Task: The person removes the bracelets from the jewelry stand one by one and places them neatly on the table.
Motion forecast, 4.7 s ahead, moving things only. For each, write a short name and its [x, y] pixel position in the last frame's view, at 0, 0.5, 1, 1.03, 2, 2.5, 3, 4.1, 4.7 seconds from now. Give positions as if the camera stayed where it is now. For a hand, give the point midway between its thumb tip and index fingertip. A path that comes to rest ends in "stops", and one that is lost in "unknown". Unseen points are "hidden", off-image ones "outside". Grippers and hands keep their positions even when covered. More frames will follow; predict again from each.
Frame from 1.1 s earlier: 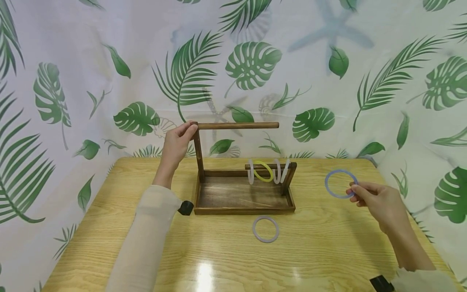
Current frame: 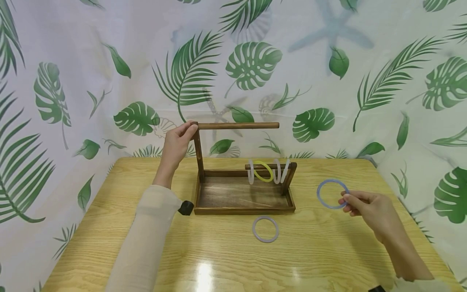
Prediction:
blue bracelet: [333, 194] [327, 199] [319, 206] [318, 207] [301, 219] [297, 223] [296, 225] stops
right hand: [340, 190] [335, 194] [326, 200] [326, 200] [310, 212] [305, 216] [304, 218] [301, 221] [302, 222]

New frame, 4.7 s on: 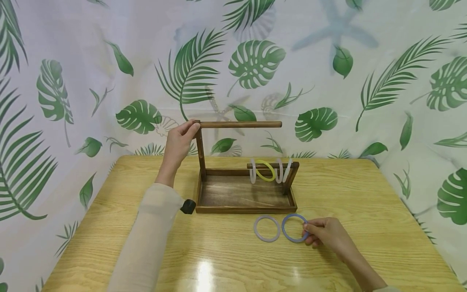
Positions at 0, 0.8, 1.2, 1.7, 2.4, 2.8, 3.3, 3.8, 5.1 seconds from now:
right hand: [303, 222] [304, 221] [303, 223] [303, 223] [303, 222] [304, 217] [309, 208] [310, 194] [302, 160]

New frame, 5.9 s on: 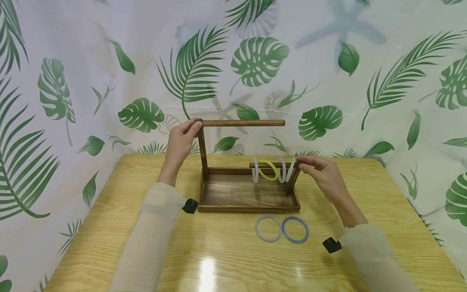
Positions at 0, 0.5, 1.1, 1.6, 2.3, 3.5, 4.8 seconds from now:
left hand: [211, 122] [211, 122] [211, 123] [211, 122] [205, 133] [243, 164] [260, 179]

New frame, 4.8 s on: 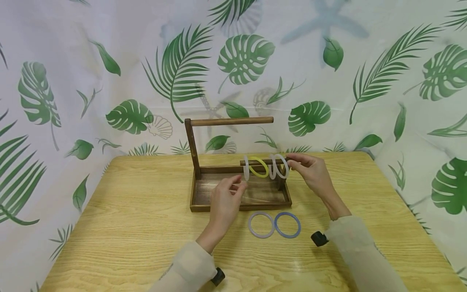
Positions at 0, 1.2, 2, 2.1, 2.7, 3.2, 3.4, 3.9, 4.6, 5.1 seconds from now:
translucent white bracelet: [247, 168] [246, 167] [246, 167] [246, 167] [242, 168] [236, 170] [231, 171] [224, 179] [217, 191] [214, 204]
left hand: [251, 177] [257, 172] [255, 172] [255, 172] [247, 171] [238, 171] [233, 173] [227, 178] [219, 189] [217, 200]

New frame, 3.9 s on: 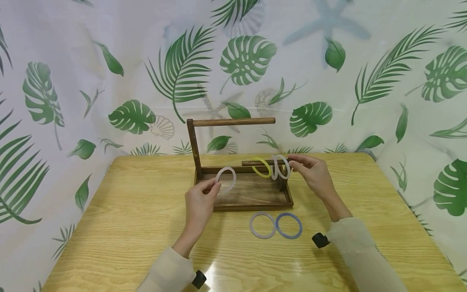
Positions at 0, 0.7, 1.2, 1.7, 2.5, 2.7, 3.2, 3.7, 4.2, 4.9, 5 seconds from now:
translucent white bracelet: [225, 179] [218, 191] [215, 204] [220, 215] [222, 226] [223, 227] [225, 229] [228, 229] [232, 228] [235, 225] [235, 225]
left hand: [229, 179] [221, 189] [218, 201] [223, 210] [225, 220] [226, 222] [228, 223] [231, 222] [236, 220] stops

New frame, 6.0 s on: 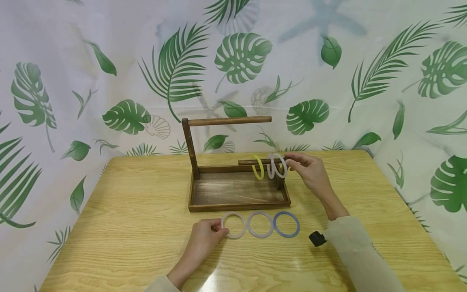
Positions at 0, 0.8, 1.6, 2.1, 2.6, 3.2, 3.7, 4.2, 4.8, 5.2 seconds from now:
left hand: [235, 221] [233, 219] [238, 205] [245, 193] [253, 184] [259, 177] [264, 173] [266, 171] stops

